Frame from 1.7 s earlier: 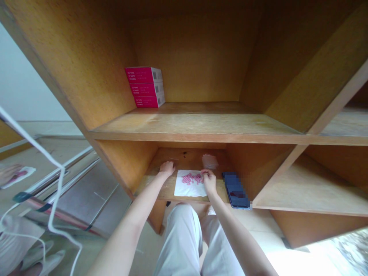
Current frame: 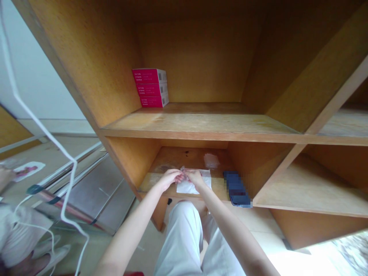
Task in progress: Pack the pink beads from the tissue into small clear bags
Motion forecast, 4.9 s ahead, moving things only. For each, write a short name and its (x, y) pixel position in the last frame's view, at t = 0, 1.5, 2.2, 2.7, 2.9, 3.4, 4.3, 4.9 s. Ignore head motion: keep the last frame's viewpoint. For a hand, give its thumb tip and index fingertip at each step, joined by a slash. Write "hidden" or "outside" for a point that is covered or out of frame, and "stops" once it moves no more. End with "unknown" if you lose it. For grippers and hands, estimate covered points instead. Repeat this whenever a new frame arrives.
left hand: (182, 172)/(184, 176) (182, 173)/(182, 176) (178, 172)/(177, 175) (178, 169)/(177, 173) (177, 170)/(175, 174) (177, 169)/(173, 175) (184, 181)/(181, 166) (186, 180)/(183, 166)
right hand: (184, 171)/(184, 176) (180, 175)/(179, 177) (181, 170)/(182, 174) (180, 172)/(178, 173) (181, 170)/(178, 169) (183, 170)/(176, 173) stops

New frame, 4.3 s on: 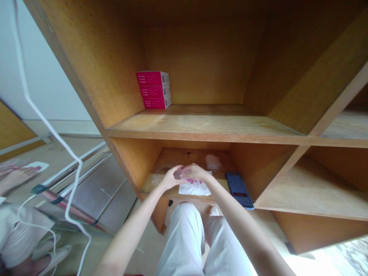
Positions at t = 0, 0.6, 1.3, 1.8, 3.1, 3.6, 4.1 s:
small clear plastic bag: (182, 173) (183, 173) (183, 174) (187, 174) (197, 175) stops
left hand: (186, 182)/(184, 167) (189, 181)/(185, 167) (187, 179)/(185, 168) (193, 180)/(192, 171) (199, 183)/(200, 172) stops
right hand: (182, 176)/(181, 176) (188, 176)/(181, 174) (203, 161)/(200, 162) (212, 167)/(205, 162) (206, 167)/(197, 167) stops

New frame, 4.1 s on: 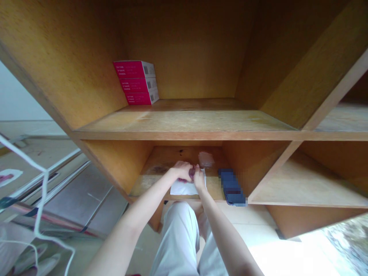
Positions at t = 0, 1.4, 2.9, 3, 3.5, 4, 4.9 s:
small clear plastic bag: (191, 173) (192, 173) (192, 173) (192, 173) (192, 173) (191, 171) (184, 167)
left hand: (192, 182)/(191, 173) (190, 183)/(189, 175) (190, 184)/(189, 173) (189, 183)/(189, 173) (189, 184)/(190, 172) (190, 179)/(189, 171) (187, 163)/(190, 165)

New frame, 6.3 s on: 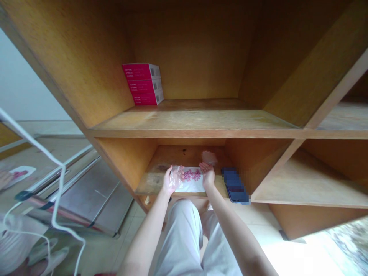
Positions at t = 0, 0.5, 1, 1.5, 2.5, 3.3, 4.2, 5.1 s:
small clear plastic bag: (175, 176) (177, 177) (181, 180) (185, 181) (187, 184) (188, 185) (189, 185) (192, 173)
left hand: (173, 167)/(182, 168) (175, 168)/(184, 170) (180, 172)/(184, 172) (180, 173)/(184, 173) (183, 175)/(185, 177) (185, 177)/(186, 178) (185, 176)/(190, 177) (182, 174)/(184, 176)
right hand: (209, 166)/(203, 163) (186, 170)/(187, 172) (185, 172)/(186, 175) (190, 173)/(192, 177) (190, 174)/(193, 180) (187, 177)/(187, 179) (189, 175)/(188, 178) (195, 166)/(195, 168)

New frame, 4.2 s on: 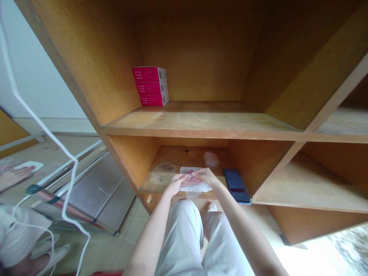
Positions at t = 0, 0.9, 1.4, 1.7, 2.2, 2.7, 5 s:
small clear plastic bag: (192, 184) (195, 172) (214, 151) (217, 149) (214, 151) hidden hidden
left hand: (189, 175)/(193, 177) (185, 173)/(187, 176) (184, 173)/(185, 175) (183, 173)/(184, 175) (182, 172)/(183, 174) stops
right hand: (192, 174)/(191, 177) (198, 166)/(198, 167) (219, 147)/(218, 147) (224, 145)/(222, 145) (218, 147)/(218, 147) unknown

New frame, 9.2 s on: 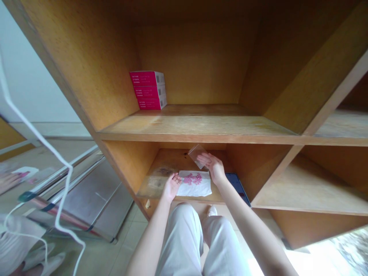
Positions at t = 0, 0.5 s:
small clear plastic bag: (197, 156) (198, 169)
right hand: (209, 155)/(203, 155) (208, 170)/(203, 168)

